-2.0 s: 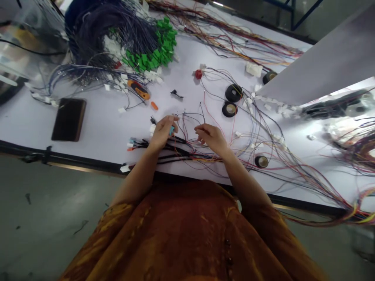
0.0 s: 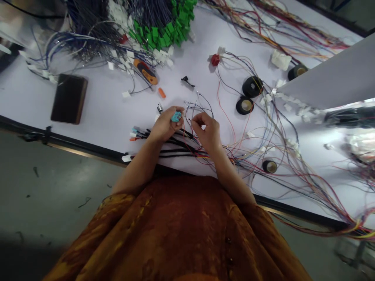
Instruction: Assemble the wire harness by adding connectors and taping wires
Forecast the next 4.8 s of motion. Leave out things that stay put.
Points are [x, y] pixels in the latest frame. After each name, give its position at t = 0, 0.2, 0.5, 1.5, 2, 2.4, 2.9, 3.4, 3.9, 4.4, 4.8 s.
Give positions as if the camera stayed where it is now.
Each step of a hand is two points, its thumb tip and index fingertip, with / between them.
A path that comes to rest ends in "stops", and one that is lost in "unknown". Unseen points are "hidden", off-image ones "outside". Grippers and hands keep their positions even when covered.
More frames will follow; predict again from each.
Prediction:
light blue connector: [176, 117] [178, 117] [179, 113] [184, 115] [188, 119] [187, 118] [174, 114] [180, 118] [185, 125] [185, 125] [192, 128]
bunch of thin dark harness wires: [197, 112] [197, 111] [199, 110] [201, 108] [202, 109] [201, 109] [199, 118] [198, 118] [201, 118] [199, 117] [201, 115]
left hand: [176, 107]/[182, 110] [176, 104]/[183, 107] [176, 105]/[182, 104] [183, 110]/[185, 109] [187, 116]/[189, 114] [187, 115]/[189, 114] [174, 105]/[175, 107] [183, 113]/[184, 115] [195, 125]/[194, 127] [195, 126]/[194, 128] [199, 130]/[204, 127]
right hand: [193, 122]/[194, 125] [192, 120]/[194, 123] [194, 121]/[196, 124] [192, 121]/[193, 127] [192, 120]/[193, 124] [191, 121]/[192, 126] [215, 129]/[213, 131] [207, 135]/[206, 137] [209, 134]/[208, 135] [206, 130]/[208, 132] [209, 135]/[209, 132]

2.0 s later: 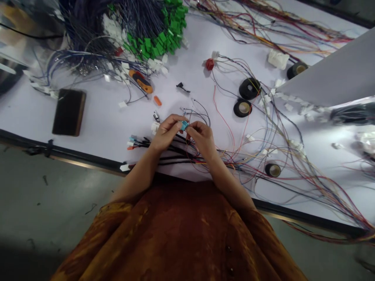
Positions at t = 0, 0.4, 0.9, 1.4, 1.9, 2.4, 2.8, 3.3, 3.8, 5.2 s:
light blue connector: [184, 126] [183, 125] [169, 121] [176, 125] [181, 131] [182, 131] [189, 134] [194, 131] [193, 132] [196, 136]
bunch of thin dark harness wires: [196, 116] [196, 115] [196, 123] [194, 123] [198, 124] [196, 123] [197, 120] [197, 120] [203, 123] [188, 120]
left hand: [181, 123]/[185, 121] [181, 122]/[184, 121] [168, 112]/[169, 114] [178, 119]/[179, 121] [191, 132]/[190, 133] [191, 132]/[191, 134] [195, 136]/[201, 133] [204, 134]/[204, 134] [201, 135]/[198, 136] [202, 140]/[205, 140]
right hand: [187, 127]/[189, 131] [186, 128]/[188, 133] [212, 133]/[210, 136] [205, 140]/[204, 142] [206, 139]/[206, 140] [203, 136]/[205, 137] [206, 140]/[206, 137] [206, 140]/[205, 138] [214, 134]/[216, 134] [192, 120]/[199, 121]

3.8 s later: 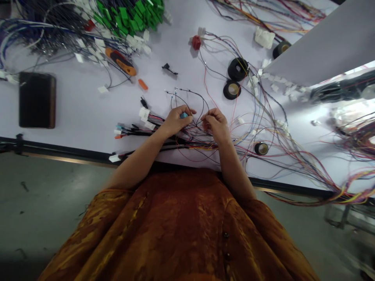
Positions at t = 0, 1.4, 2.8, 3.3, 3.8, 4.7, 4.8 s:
light blue connector: [184, 116] [187, 121] [167, 102] [169, 102] [175, 105] [177, 108] [178, 108]
bunch of thin dark harness wires: [194, 106] [178, 103] [180, 101] [181, 101] [183, 100] stops
left hand: [192, 119]/[190, 119] [194, 124]/[197, 124] [164, 93]/[169, 94] [167, 94]/[171, 95] [173, 100]/[178, 99] [177, 102]/[180, 103] [177, 102]/[179, 103]
right hand: [206, 117]/[207, 117] [182, 102]/[189, 103] [178, 108]/[180, 114] [180, 107]/[178, 111] [182, 107]/[182, 115] [184, 108]/[185, 115] [184, 108]/[186, 114]

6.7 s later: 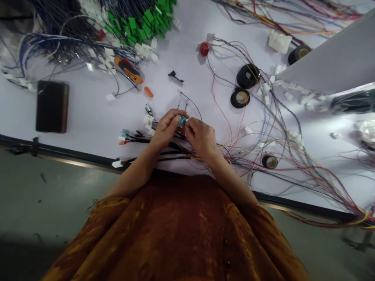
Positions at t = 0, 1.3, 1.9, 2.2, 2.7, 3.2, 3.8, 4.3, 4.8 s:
light blue connector: [182, 121] [157, 112] [155, 116] [154, 116] [158, 112] [163, 113] [171, 116] [168, 114] [164, 112]
bunch of thin dark harness wires: [190, 110] [188, 119] [189, 120] [188, 123] [187, 121] [185, 123] [183, 131] [186, 121] [183, 118]
left hand: [180, 116]/[186, 115] [153, 97]/[161, 102] [156, 99]/[166, 103] [156, 99]/[164, 102] [158, 101]/[161, 103] [161, 102]/[166, 105] [166, 100]/[178, 106] [163, 99]/[173, 105] [157, 99]/[167, 103]
right hand: [185, 126]/[186, 130] [216, 139]/[211, 141] [204, 134]/[199, 135] [198, 146]/[200, 147] [204, 147]/[203, 149] [196, 137]/[192, 133] [174, 111]/[168, 113] [182, 133]/[184, 131] [177, 124]/[179, 127]

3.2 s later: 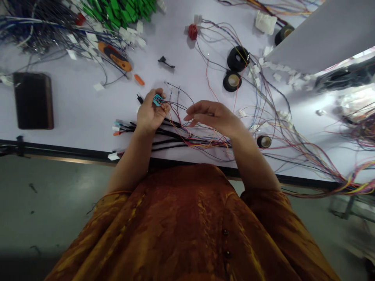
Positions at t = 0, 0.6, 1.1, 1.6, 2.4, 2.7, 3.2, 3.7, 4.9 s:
light blue connector: [157, 100] [165, 103] [162, 100] [158, 98] [159, 99] [159, 99] [160, 100] [166, 101] [154, 100]
bunch of thin dark harness wires: [181, 105] [179, 115] [181, 105] [177, 102] [173, 99] [172, 98] [173, 98] [177, 95] [180, 106]
left hand: [153, 88]/[158, 90] [159, 85]/[171, 92] [155, 84]/[166, 89] [149, 85]/[160, 88] [149, 83]/[160, 90] [151, 83]/[162, 92] [153, 84]/[163, 94] [163, 90]/[169, 98] [151, 88]/[152, 95]
right hand: [193, 118]/[188, 115] [168, 94]/[162, 97] [178, 117]/[180, 116] [172, 108]/[174, 111] [173, 97]/[174, 101] [171, 104]/[172, 111] [172, 103]/[174, 109] [171, 104]/[174, 113] [263, 136]/[263, 139]

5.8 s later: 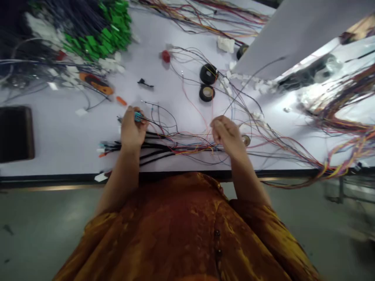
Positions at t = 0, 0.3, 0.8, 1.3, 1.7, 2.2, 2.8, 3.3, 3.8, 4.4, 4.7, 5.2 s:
light blue connector: [138, 117] [139, 116] [134, 113] [137, 114] [139, 115] [144, 117] [139, 115] [121, 120] [122, 121] [130, 118] [135, 120] [135, 120]
bunch of thin dark harness wires: [163, 120] [157, 114] [153, 111] [155, 111] [155, 110] [156, 110] [157, 110] [162, 115] stops
small white wired connector: [220, 118] [220, 118] [220, 118] [220, 118] [220, 118] [220, 118] [220, 118] [220, 118] [226, 119] [235, 130] [201, 143] [165, 122]
left hand: [129, 105]/[137, 110] [133, 105]/[141, 110] [129, 103]/[140, 106] [132, 105]/[145, 109] [135, 107]/[148, 111] [142, 108]/[153, 115] [150, 113]/[149, 113] [134, 116]/[129, 120] [134, 118]/[127, 117] [145, 114]/[136, 108] [202, 151]/[203, 142] [170, 119]/[169, 126]
right hand: [216, 121]/[215, 127] [149, 107]/[149, 107] [148, 112]/[151, 116] [149, 115]/[153, 121] [149, 117]/[153, 124] [153, 119]/[155, 125] [152, 121]/[152, 120] [148, 129]/[149, 134] [219, 117]/[221, 117] [256, 114]/[256, 116] [207, 141]/[206, 144] [217, 112]/[214, 114]

